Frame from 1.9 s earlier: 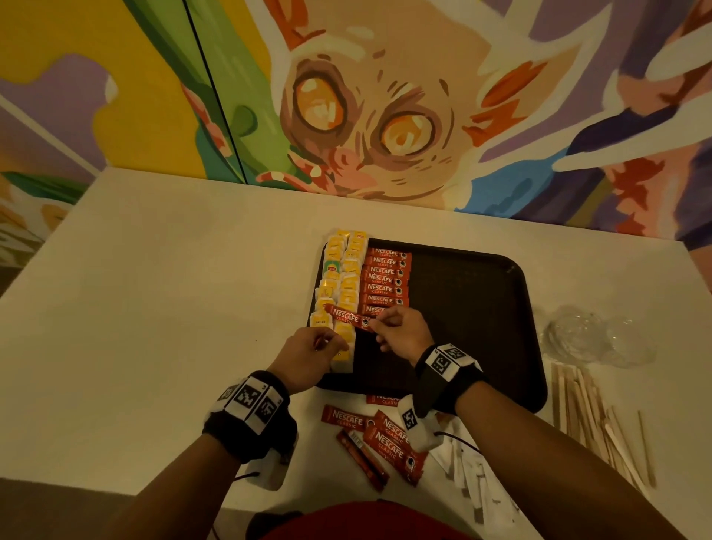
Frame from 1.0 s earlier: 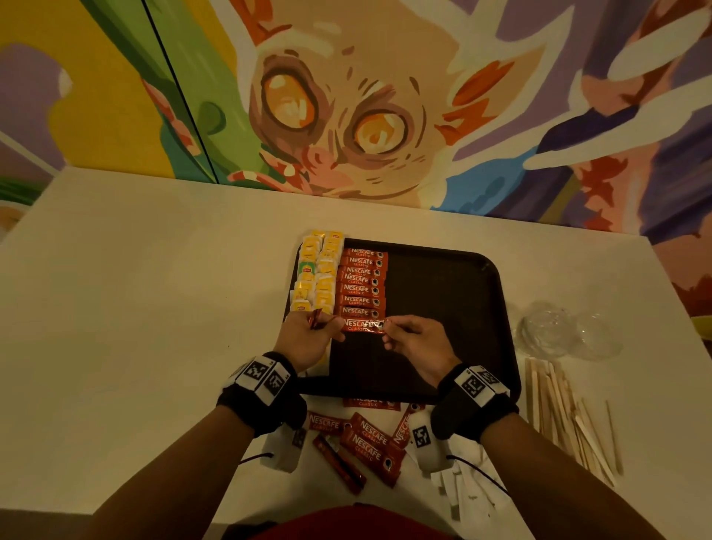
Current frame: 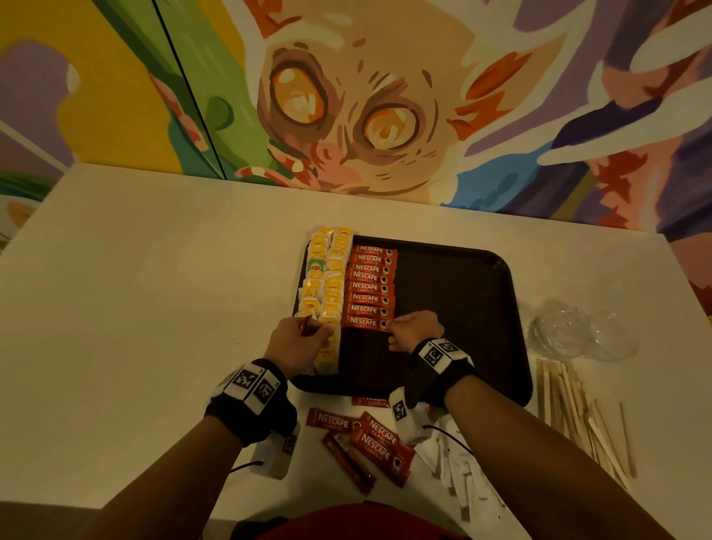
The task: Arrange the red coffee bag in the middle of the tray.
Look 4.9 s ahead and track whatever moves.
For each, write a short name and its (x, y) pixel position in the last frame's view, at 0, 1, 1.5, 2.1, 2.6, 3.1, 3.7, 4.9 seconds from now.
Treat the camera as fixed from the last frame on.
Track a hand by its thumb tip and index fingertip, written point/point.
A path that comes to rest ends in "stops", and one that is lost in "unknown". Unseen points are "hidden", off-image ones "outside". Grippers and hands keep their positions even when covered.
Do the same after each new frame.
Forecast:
red Nescafe coffee sachet: (307, 324) (338, 332) (352, 328) (356, 331) (371, 342) stops
red Nescafe coffee sachet: (379, 454) (379, 454) (379, 454) (379, 454) (379, 454) (379, 454) (379, 454) (377, 436)
left hand: (330, 325)/(330, 335) (342, 344)/(349, 323) (326, 323)/(332, 324) (332, 318)/(335, 320) (329, 333)/(329, 335) (328, 341)/(329, 342) (335, 392)/(339, 384) (351, 448)/(353, 418)
right hand: (387, 322)/(392, 325) (348, 322)/(345, 320) (378, 328)/(375, 323) (377, 341)/(374, 335) (394, 345)/(396, 339) (385, 336)/(394, 334) (385, 339)/(388, 336) (387, 422)/(382, 415)

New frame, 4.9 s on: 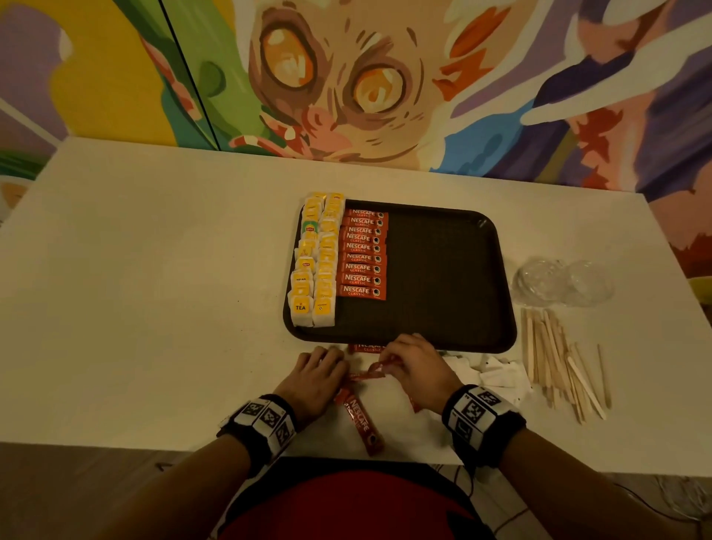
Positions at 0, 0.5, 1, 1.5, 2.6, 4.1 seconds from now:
red Nescafe coffee sachet: (373, 372) (390, 320) (356, 316) (356, 301) (361, 299) (362, 288)
red Nescafe coffee sachet: hidden (344, 328) (316, 277) (324, 274) (321, 272) (351, 294)
red Nescafe coffee sachet: hidden (338, 334) (311, 282) (317, 286) (314, 287) (302, 288)
left hand: (349, 386)/(350, 363) (330, 344)/(338, 340) (316, 286)/(329, 296) (337, 288)/(331, 286) (332, 285)/(330, 285) (331, 292)/(325, 287)
right hand: (382, 362)/(378, 358) (389, 314)/(387, 310) (363, 320)/(353, 309) (376, 305)/(371, 295) (372, 300)/(387, 296) (368, 298)/(366, 292)

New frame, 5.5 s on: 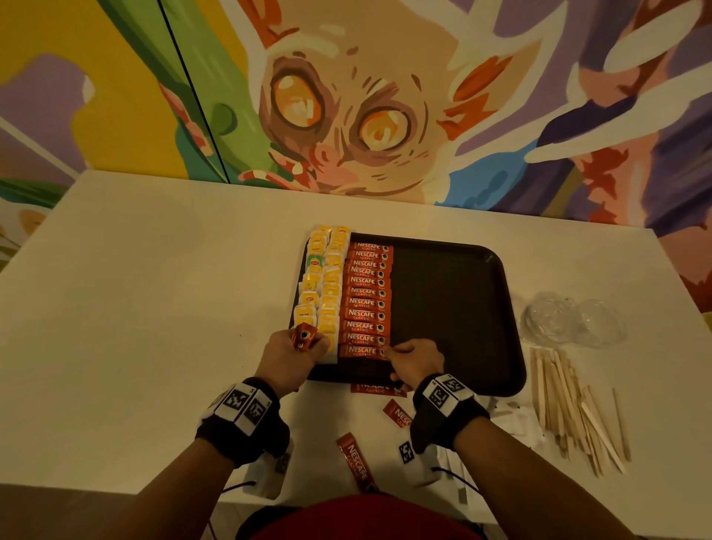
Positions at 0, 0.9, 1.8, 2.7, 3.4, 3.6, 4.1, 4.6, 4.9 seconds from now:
red Nescafe coffee sachet: (304, 336) (323, 340) (348, 350) (366, 369) stops
red Nescafe coffee sachet: (357, 463) (357, 463) (357, 463) (357, 463) (357, 463) (357, 463) (363, 476) (348, 420) (344, 407)
red Nescafe coffee sachet: (398, 414) (398, 414) (398, 414) (398, 414) (398, 414) (398, 414) (407, 433) (391, 417) (391, 410)
left hand: (329, 336)/(324, 332) (350, 336)/(343, 321) (333, 352)/(335, 350) (335, 355)/(331, 355) (333, 362)/(329, 363) (337, 371)/(337, 371) (357, 471)/(370, 444) (340, 433)/(344, 430) (344, 411)/(359, 381)
right hand: (384, 345)/(391, 350) (355, 331)/(354, 335) (369, 338)/(365, 341) (391, 363)/(393, 363) (386, 363)/(394, 366) (388, 360)/(395, 364) (391, 417)/(404, 408) (392, 428)/(394, 421) (393, 410)/(387, 399)

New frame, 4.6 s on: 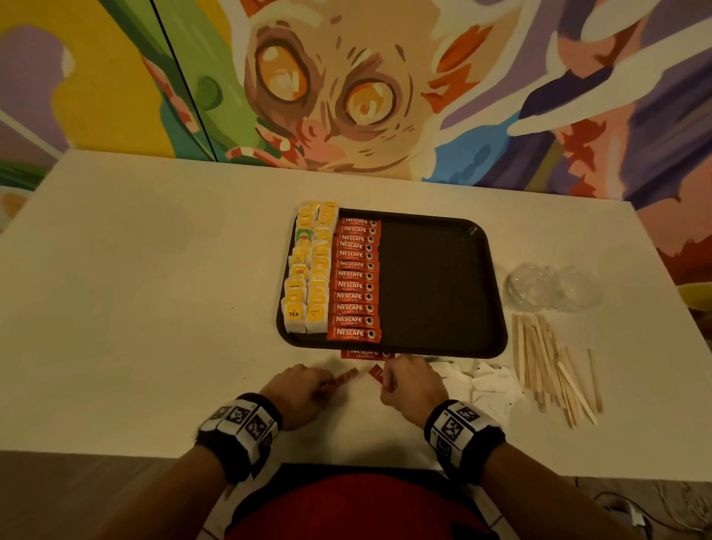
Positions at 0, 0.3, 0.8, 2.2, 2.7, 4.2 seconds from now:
red Nescafe coffee sachet: (339, 381) (335, 369) (333, 371) (320, 318) (320, 302) (317, 293)
red Nescafe coffee sachet: (379, 374) (379, 367) hidden (369, 319) (348, 334) (355, 334)
red Nescafe coffee sachet: (367, 355) (366, 356) (358, 374) hidden hidden (349, 305)
red Nescafe coffee sachet: hidden hidden hidden (301, 318) (293, 312) (307, 297)
left hand: (331, 394)/(336, 391) (335, 373)/(349, 345) (335, 372)/(346, 353) (318, 309)/(321, 311) (310, 303)/(311, 297) (330, 290)/(330, 293)
right hand: (382, 388)/(383, 382) (382, 371)/(376, 362) (372, 378)/(368, 364) (374, 326)/(356, 310) (357, 327)/(348, 325) (368, 298)/(366, 294)

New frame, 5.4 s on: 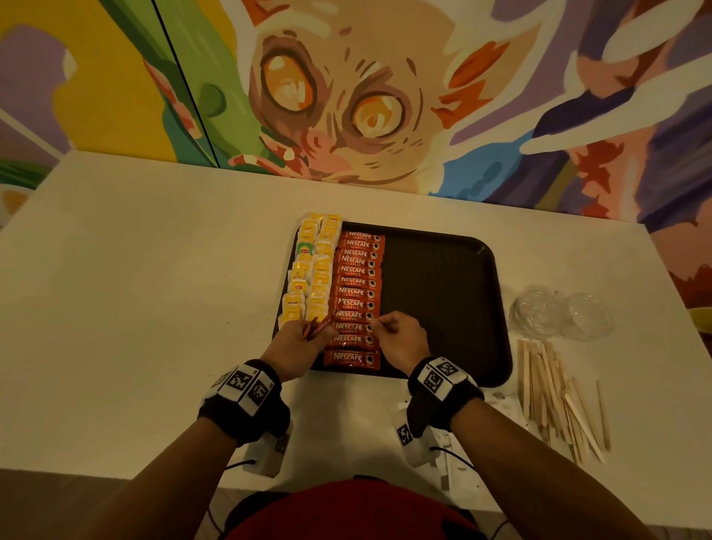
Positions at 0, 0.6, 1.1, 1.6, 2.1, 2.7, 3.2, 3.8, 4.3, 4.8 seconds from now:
red Nescafe coffee sachet: (318, 326) (321, 328) (344, 315) (356, 318) (352, 327) stops
red Nescafe coffee sachet: (309, 328) (309, 327) (293, 316) (294, 317) (300, 321) (320, 321) (347, 318) (341, 317) (352, 301) (356, 311)
left hand: (337, 323)/(334, 313) (337, 328)/(340, 314) (319, 313)/(320, 328) (318, 316)/(317, 324) (321, 317)/(321, 324) (338, 321)/(339, 319) (337, 319)/(340, 334) (316, 313)/(319, 309) (317, 303)/(316, 300) (310, 312)/(312, 311)
right hand: (371, 318)/(374, 321) (350, 317)/(348, 314) (366, 314)/(367, 312) (381, 315)/(381, 313) (371, 322)/(376, 321) (367, 309)/(374, 308) (359, 316)/(354, 311) (365, 318)/(366, 305) (373, 303)/(374, 296) (374, 310)/(376, 305)

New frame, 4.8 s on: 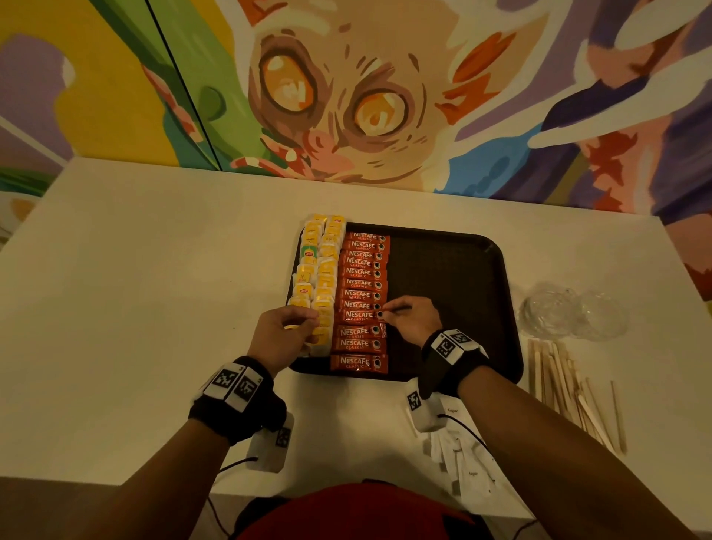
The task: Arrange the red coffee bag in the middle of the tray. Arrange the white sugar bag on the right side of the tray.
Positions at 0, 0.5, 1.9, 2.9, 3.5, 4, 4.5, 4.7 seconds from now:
red Nescafe coffee sachet: (362, 315) (359, 318) (380, 320) (380, 320) (380, 320) hidden hidden hidden
white sugar packet: hidden hidden hidden (431, 380) (404, 336) (412, 304) (412, 298) (425, 305)
small bunch of white sugar packets: hidden hidden hidden (507, 416) (492, 409) (473, 337) (438, 307) (434, 310)
left hand: (315, 317)/(317, 316) (317, 325)/(319, 323) (472, 423)/(430, 385) (424, 372)/(430, 370) (407, 326)/(404, 315) (403, 299)/(402, 285) (413, 292)/(408, 279) (420, 292)/(425, 286)
right hand: (381, 313)/(383, 308) (378, 319)/(391, 311) (488, 470)/(480, 404) (488, 432)/(494, 398) (487, 418)/(485, 409) (487, 322)/(489, 325) (446, 300)/(442, 289) (433, 309)/(431, 288)

